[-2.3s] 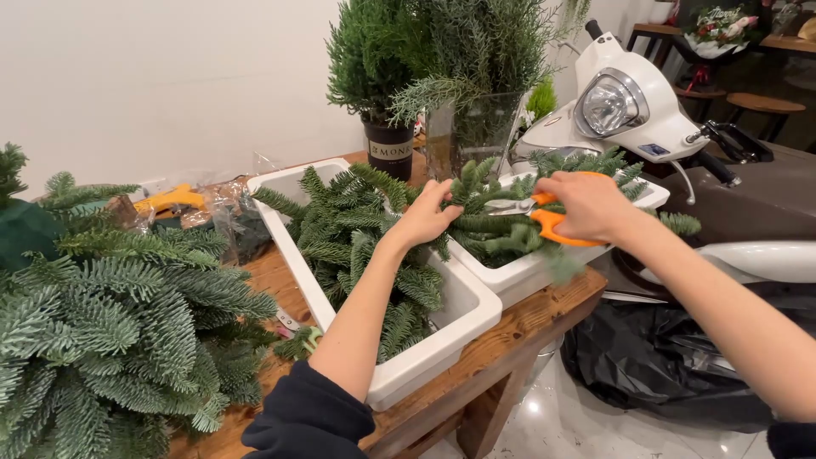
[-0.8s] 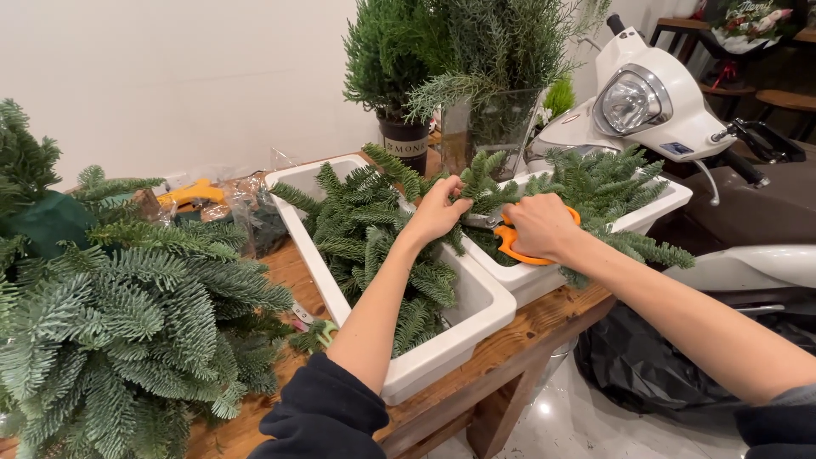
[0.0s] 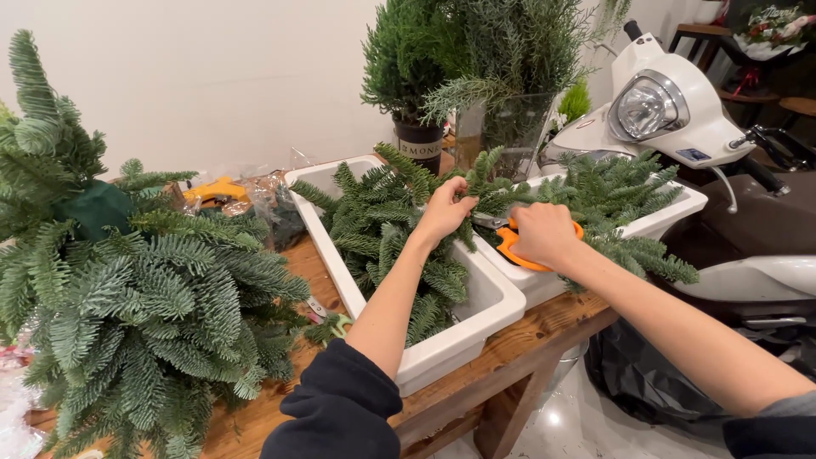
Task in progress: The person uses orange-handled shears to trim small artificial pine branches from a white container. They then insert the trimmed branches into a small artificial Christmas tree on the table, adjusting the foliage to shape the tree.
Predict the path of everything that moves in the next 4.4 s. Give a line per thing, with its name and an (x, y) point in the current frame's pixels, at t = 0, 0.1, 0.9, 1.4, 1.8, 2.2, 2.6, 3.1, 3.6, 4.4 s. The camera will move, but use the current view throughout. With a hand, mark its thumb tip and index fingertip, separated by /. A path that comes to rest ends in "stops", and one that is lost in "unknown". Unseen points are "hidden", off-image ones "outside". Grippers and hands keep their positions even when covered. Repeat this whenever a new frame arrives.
orange-handled shears: (510, 235) (510, 234) (536, 207) (482, 222) (476, 230) (474, 231) (481, 237) (480, 243) (477, 246) (480, 257)
small forked pine sprig: (485, 180) (483, 180) (416, 233) hidden hidden hidden (81, 180) (107, 204) (110, 206) (314, 175)
left hand: (473, 200)/(471, 197) (472, 200)/(469, 196) (356, 235)/(366, 221) (61, 212)/(103, 203) (65, 210)/(76, 209) (71, 202)/(70, 203) outside/(7, 175) (35, 207)/(41, 204) (19, 216)/(47, 211) (311, 213)/(314, 214)
right hand: (518, 244)/(520, 226) (520, 245)/(521, 228) (517, 219)/(524, 206) (456, 238)/(472, 232) (452, 251)/(468, 245) (454, 253)/(468, 249) (459, 260)/(476, 256) (458, 264)/(472, 260) (454, 266)/(469, 263) (451, 277)/(466, 262)

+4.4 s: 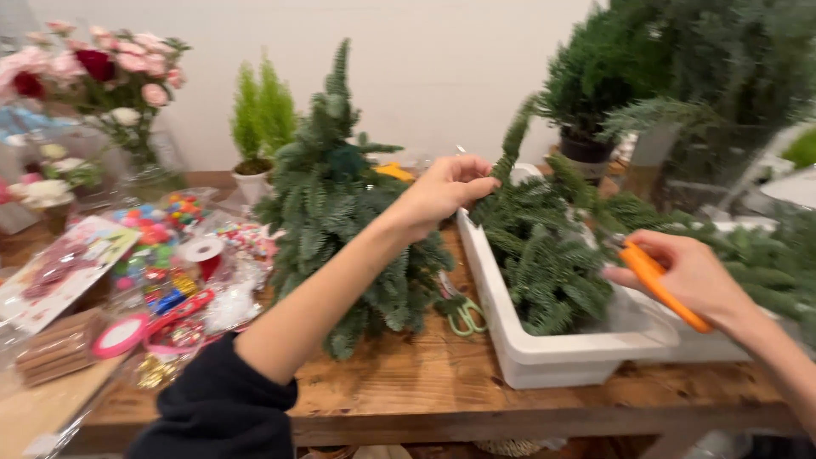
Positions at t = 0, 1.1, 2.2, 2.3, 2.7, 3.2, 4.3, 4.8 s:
orange-handled shears: (640, 265) (609, 285) (617, 287) (617, 288) (621, 283) (619, 284) (639, 290) (637, 290)
small forked pine sprig: (507, 153) (566, 218) (534, 232) (534, 232) (532, 232) (530, 237) (552, 245) (548, 245)
left hand: (496, 183)/(497, 185) (578, 234)/(574, 222) (556, 235)/(541, 217) (554, 235)/(538, 221) (548, 236)/(533, 227) (545, 240)/(527, 228) (548, 248)/(538, 241) (547, 248)/(529, 244)
right hand: (603, 275)/(622, 267) (618, 298)/(607, 272) (593, 310)/(608, 292) (594, 307)/(608, 296) (593, 294)/(606, 297) (590, 298)/(621, 304) (613, 315)/(638, 284) (620, 308)/(642, 296)

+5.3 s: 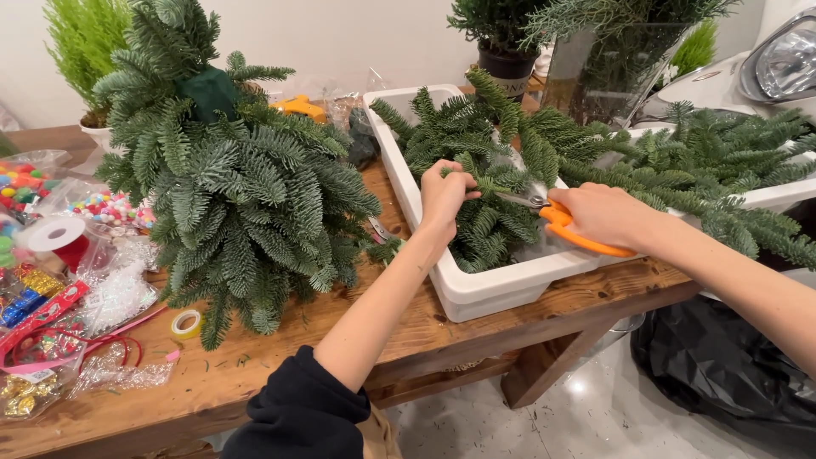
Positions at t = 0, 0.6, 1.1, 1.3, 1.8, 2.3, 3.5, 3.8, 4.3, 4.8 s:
orange-handled shears: (557, 215) (564, 213) (567, 210) (565, 210) (568, 207) (568, 205) (567, 194) (555, 204) (383, 325) (388, 302)
small forked pine sprig: (476, 177) (475, 175) (473, 173) (474, 174) (475, 169) (474, 169) (460, 163) (424, 120) (151, 7) (201, 46)
left hand: (469, 183)/(465, 175) (465, 179)/(459, 172) (466, 178)/(454, 170) (467, 179)/(455, 172) (465, 177)/(460, 169) (469, 176)/(461, 168) (461, 171)/(454, 158) (432, 126)/(430, 111) (159, 35)/outside (190, 65)/(177, 27)
right hand: (545, 233)/(562, 222) (548, 243)/(566, 220) (547, 228)/(571, 231) (547, 226)/(571, 232) (551, 230)/(567, 221) (553, 224)/(562, 225) (548, 215)/(563, 207) (530, 235)/(554, 215) (375, 344)/(391, 320) (312, 216)/(340, 230)

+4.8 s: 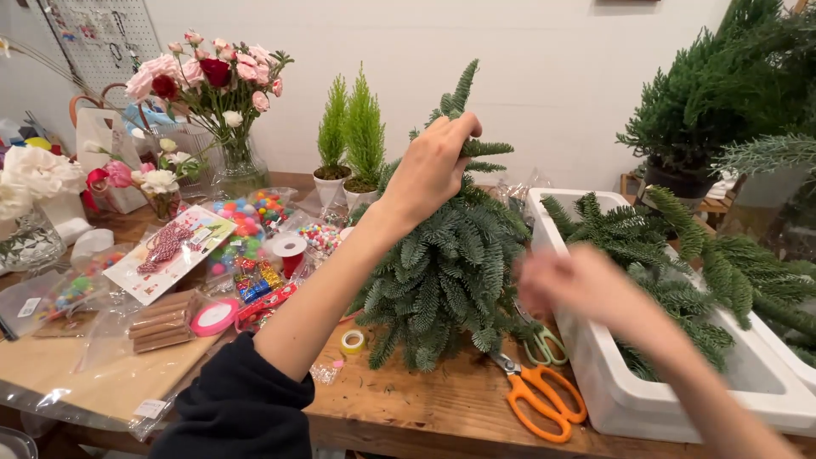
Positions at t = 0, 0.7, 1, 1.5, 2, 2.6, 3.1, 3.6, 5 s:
small forked pine sprig: (479, 150) (490, 151) (485, 151) (487, 166) (487, 169) (486, 179) (478, 184) (474, 174) (476, 191)
left hand: (464, 160)/(474, 139) (436, 133)/(426, 102) (371, 115)/(366, 100) (425, 110)/(431, 122) (435, 123)/(434, 140) (433, 134)/(433, 150) stops
right hand: (519, 282)/(531, 300) (470, 163)/(466, 144) (463, 164)/(458, 148) (475, 176)/(473, 166) (473, 177)/(472, 166) (472, 181)/(470, 172) (464, 186)/(464, 177) (459, 174)/(455, 166) (484, 194)/(468, 174)

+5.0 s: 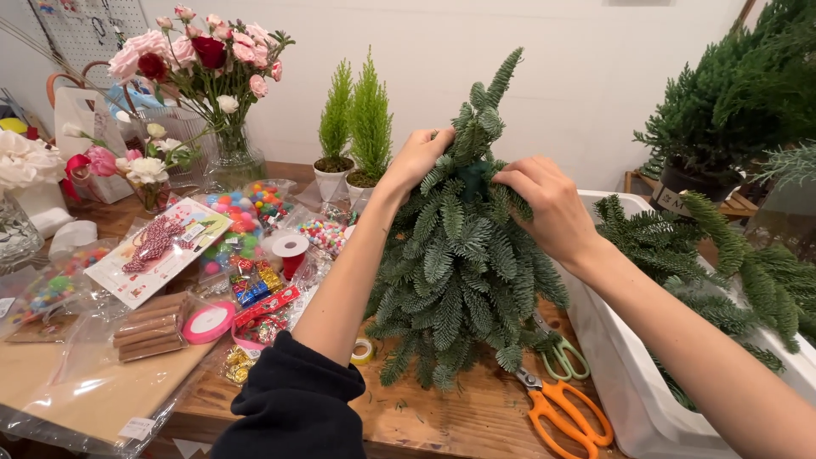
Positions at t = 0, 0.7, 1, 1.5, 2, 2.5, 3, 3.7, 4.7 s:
orange-handled shears: (558, 405) (558, 405) (558, 405) (558, 405) (558, 405) (553, 416) (625, 454) outside outside
drooping pine sprig: hidden hidden hidden hidden hidden hidden (734, 325) (733, 288) (743, 382)
left hand: (453, 134)/(455, 154) (452, 139)/(455, 156) (454, 138)/(454, 158) (451, 132)/(457, 145) (516, 197)/(523, 196) (506, 168)/(539, 178) (710, 275)/(731, 291) (754, 276)/(746, 279) (771, 381)/(769, 382)
right hand: (512, 202)/(497, 180) (512, 195)/(489, 177) (508, 188)/(486, 173) (562, 209)/(507, 187) (570, 314)/(543, 296) (552, 427)/(559, 394) outside/(616, 420) outside outside

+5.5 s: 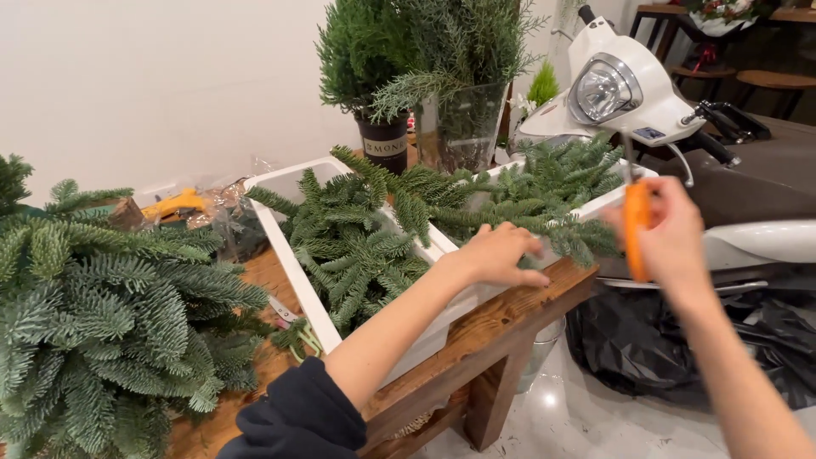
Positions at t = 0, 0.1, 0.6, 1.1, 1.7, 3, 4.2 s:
orange-handled shears: (635, 214) (651, 219) (620, 283) (659, 250) (550, 170) (424, 188) (435, 191)
long pine branch: (482, 219) (482, 219) (492, 224) (504, 216) stops
branched pine sprig: hidden hidden hidden hidden (381, 214) (342, 220) (362, 193)
left hand: (549, 285)/(541, 264) (535, 284)/(525, 269) (521, 289)/(530, 251) (485, 281)/(492, 237) (424, 235)/(413, 211) (351, 244)/(323, 217) (339, 196)/(335, 194)
right hand: (602, 212)/(631, 194) (619, 217)/(655, 208) (572, 283)/(595, 263) (617, 237)/(643, 230) (517, 187)/(526, 166) (397, 176)/(411, 173) (418, 171)/(423, 175)

